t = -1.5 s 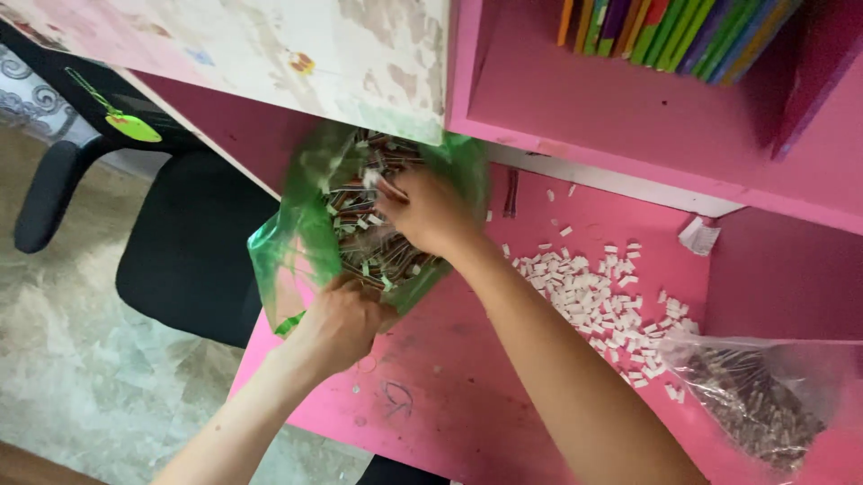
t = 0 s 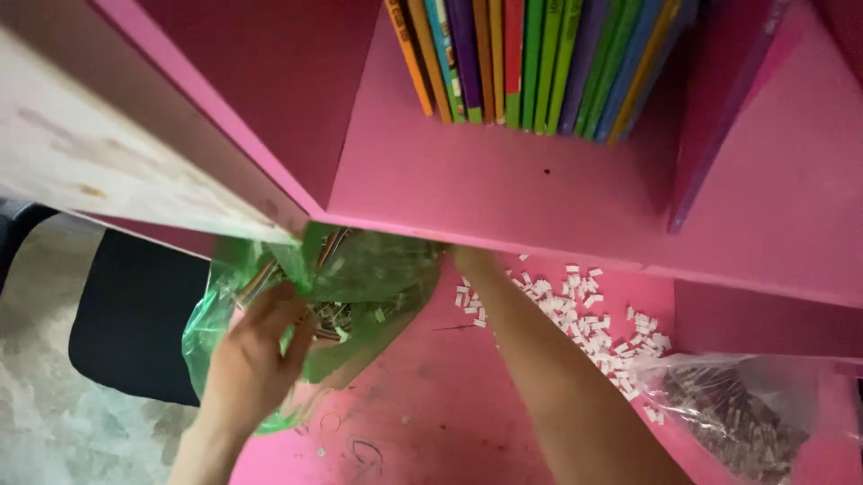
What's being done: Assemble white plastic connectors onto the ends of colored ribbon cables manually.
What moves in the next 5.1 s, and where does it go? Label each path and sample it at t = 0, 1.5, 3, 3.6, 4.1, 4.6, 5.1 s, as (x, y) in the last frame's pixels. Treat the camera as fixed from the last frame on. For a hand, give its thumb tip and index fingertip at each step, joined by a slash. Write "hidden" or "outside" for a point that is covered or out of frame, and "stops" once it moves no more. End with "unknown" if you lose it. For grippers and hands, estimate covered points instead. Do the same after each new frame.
green plastic bag of cables: (317, 317) (323, 263) stops
colored ribbon cable: hidden (483, 371) (470, 440) (478, 415) (476, 416) (451, 421) (447, 423)
white plastic connector: hidden (462, 394) (498, 400) (496, 398) (500, 407) (495, 414) (493, 416)
left hand: (309, 324)/(306, 296) (477, 366)/(479, 371) (492, 420)/(498, 424) (485, 410)/(495, 415) (488, 415)/(496, 426) (474, 422)/(474, 432) (479, 426)/(473, 439)
right hand: (450, 220)/(449, 220) (467, 403)/(464, 393) (513, 393)/(498, 401) (512, 402)/(501, 384) (510, 408)/(500, 398) (516, 418)/(500, 407) (514, 417)/(498, 406)

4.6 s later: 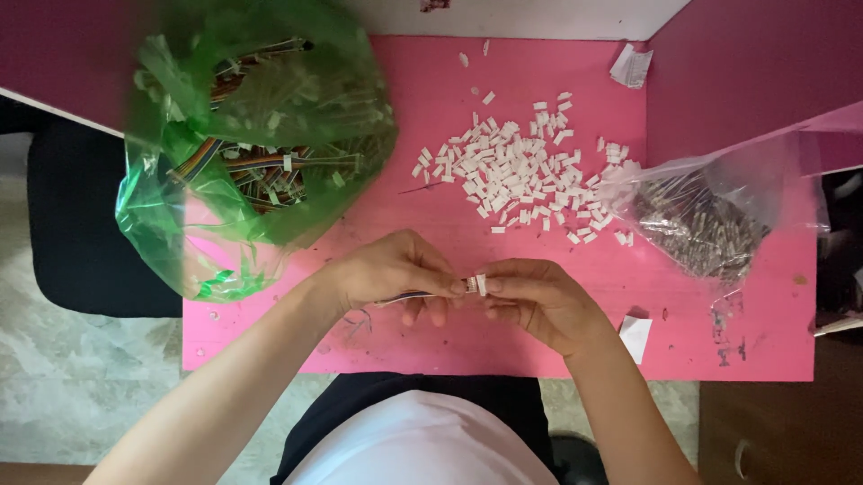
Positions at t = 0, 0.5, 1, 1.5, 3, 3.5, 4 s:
colored ribbon cable: (429, 292) (425, 294) (429, 292) (442, 285) (442, 276) (429, 281) (428, 283)
white plastic connector: (479, 284) (476, 286) (480, 286) (476, 281) (470, 270) (456, 282) (450, 282)
left hand: (454, 290)/(457, 301) (458, 291)/(456, 306) (460, 292)/(456, 305) (462, 290)/(458, 299) (450, 279)/(449, 291) (430, 288)/(435, 285) (430, 292)/(427, 298)
right hand: (500, 284)/(483, 277) (497, 283)/(480, 276) (498, 283)/(482, 275) (496, 279)/(481, 269) (476, 271)/(471, 265) (463, 285)/(457, 275) (461, 283)/(453, 273)

